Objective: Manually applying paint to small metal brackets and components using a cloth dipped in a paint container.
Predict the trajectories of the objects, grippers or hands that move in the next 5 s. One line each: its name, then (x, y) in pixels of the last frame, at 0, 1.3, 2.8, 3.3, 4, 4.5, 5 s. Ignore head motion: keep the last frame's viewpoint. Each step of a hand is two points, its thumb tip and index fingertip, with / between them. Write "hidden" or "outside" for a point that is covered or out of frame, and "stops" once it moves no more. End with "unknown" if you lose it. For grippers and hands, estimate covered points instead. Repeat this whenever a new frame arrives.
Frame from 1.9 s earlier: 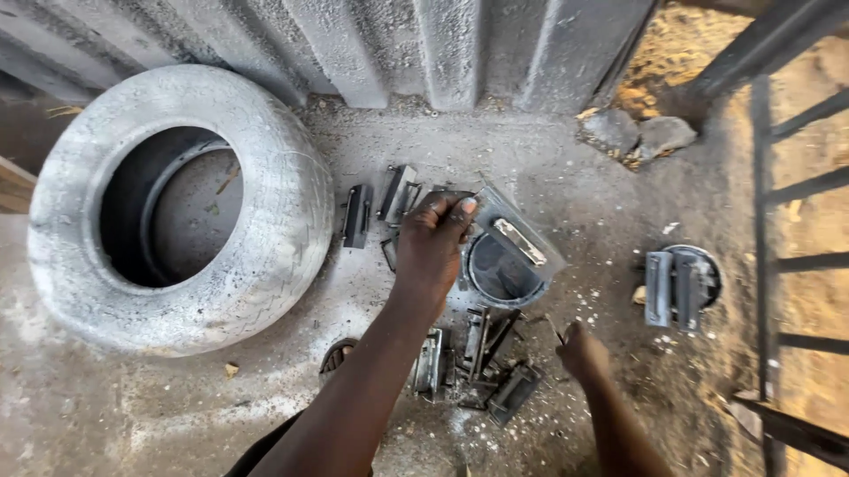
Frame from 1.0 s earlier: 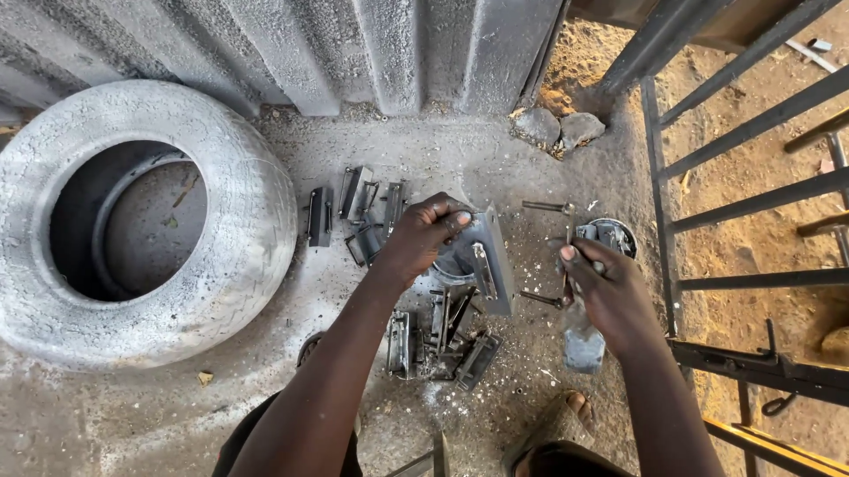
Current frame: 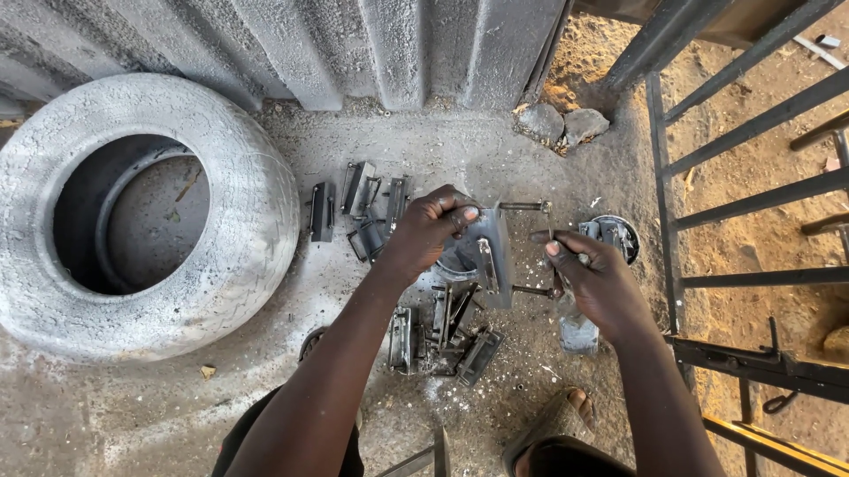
grey metal plate with handle: (490, 258) (490, 255) (483, 263) (481, 260) (494, 257) (501, 259) (500, 288)
metal bracket with two long bolts: (545, 249) (542, 249) (515, 258) (497, 257) hidden hidden hidden
paint-soaked cloth: (578, 323) (573, 321) hidden hidden hidden (603, 323) (599, 317)
left hand: (471, 214)/(477, 222) (466, 212)/(474, 220) (480, 215)/(484, 223) (470, 210)/(474, 218) (473, 215)/(480, 221) (474, 225)/(474, 229) (501, 304)/(494, 274)
right hand: (556, 253)/(550, 237) (552, 255)/(552, 236) (521, 257)/(515, 251) (486, 271)/(498, 246) (496, 278)/(511, 252) (497, 279)/(517, 253) (510, 309)/(501, 286)

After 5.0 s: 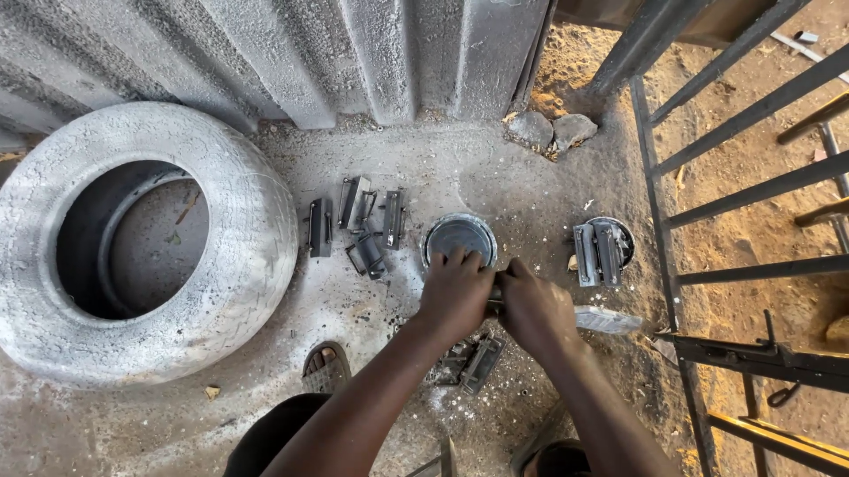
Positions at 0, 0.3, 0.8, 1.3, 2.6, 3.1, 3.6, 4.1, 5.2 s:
grey metal plate with handle: (495, 294) (490, 293) (490, 295) (466, 233) (415, 200) (414, 198) (408, 192) (396, 182) (385, 175)
metal bracket with two long bolts: hidden hidden hidden hidden (430, 189) (421, 185) (414, 175) (396, 162) (388, 155)
paint-soaked cloth: (593, 318) (589, 315) (588, 312) (569, 287) (522, 232) (534, 226) (531, 213) (481, 240) (469, 236)
left hand: (497, 309)/(488, 281) (489, 312)/(479, 282) (490, 312)/(477, 287) (470, 258)/(456, 259) (442, 205)/(414, 218) (434, 202)/(409, 216) (428, 194)/(407, 209) (410, 186)/(394, 200) (400, 180)/(385, 195)
right hand: (506, 314)/(495, 292) (504, 308)/(497, 290) (503, 310)/(498, 295) (569, 247)/(572, 208) (535, 246)/(557, 239) (545, 246)/(570, 237) (548, 237)/(566, 222) (493, 239)/(501, 242) (471, 240)/(476, 242)

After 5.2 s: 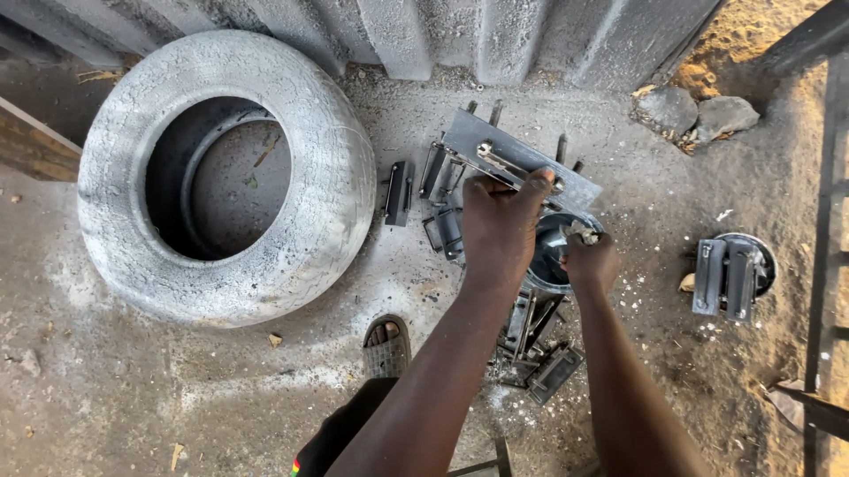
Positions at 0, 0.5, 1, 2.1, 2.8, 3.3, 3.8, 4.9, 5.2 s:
grey metal plate with handle: (519, 162) (530, 168) (532, 187) (526, 189) (526, 186) (541, 184) (590, 214) (595, 211) (609, 221)
metal bracket with two long bolts: (528, 136) (540, 140) (543, 169) (540, 172) (532, 166) (564, 160) (616, 220) (620, 215) (634, 226)
paint-soaked cloth: (576, 235) (613, 251) (738, 260) (704, 247) (704, 239) (778, 236) (778, 269) (784, 269) (793, 272)
left hand: (543, 172)/(509, 184) (554, 176)/(515, 185) (565, 199)/(530, 216) (561, 197)/(528, 210) (558, 196)/(544, 208) (569, 206)/(540, 182) (577, 251)/(566, 190) (596, 251)/(581, 190) (602, 253)/(600, 208)
right hand: (578, 240)/(582, 243) (631, 258)/(637, 260) (788, 289)/(785, 278) (732, 273)/(744, 259) (729, 268)/(744, 248) (825, 246)/(830, 244) outside/(816, 261) outside/(828, 264) outside

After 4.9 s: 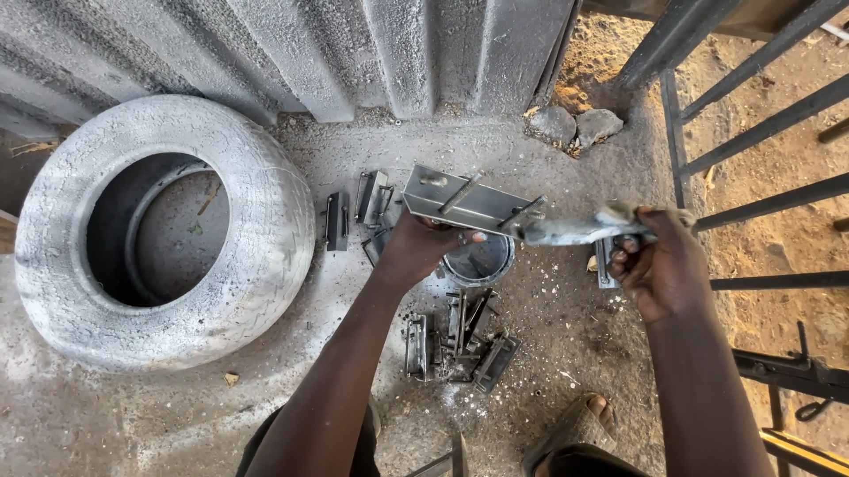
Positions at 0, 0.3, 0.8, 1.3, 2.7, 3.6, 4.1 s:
grey metal plate with handle: (470, 205) (477, 210) (468, 203) (450, 187) (464, 197) (490, 234) (488, 238)
metal bracket with two long bolts: (488, 205) (496, 211) (489, 203) (458, 176) (485, 185) hidden hidden
paint-soaked cloth: (598, 227) (605, 227) (592, 225) (623, 190) (640, 189) (578, 202) (594, 204)
left hand: (472, 235)/(461, 191) (475, 235)/(470, 201) (464, 229)/(456, 190) (469, 217)/(453, 218) (477, 227)/(473, 220) (487, 263)/(466, 251) (483, 260)/(462, 254)
right hand: (641, 214)/(622, 217) (643, 215)/(641, 224) (628, 215)/(626, 224) (660, 197)/(656, 205) (676, 199)/(679, 207) (600, 208)/(612, 203) (609, 215)/(617, 205)

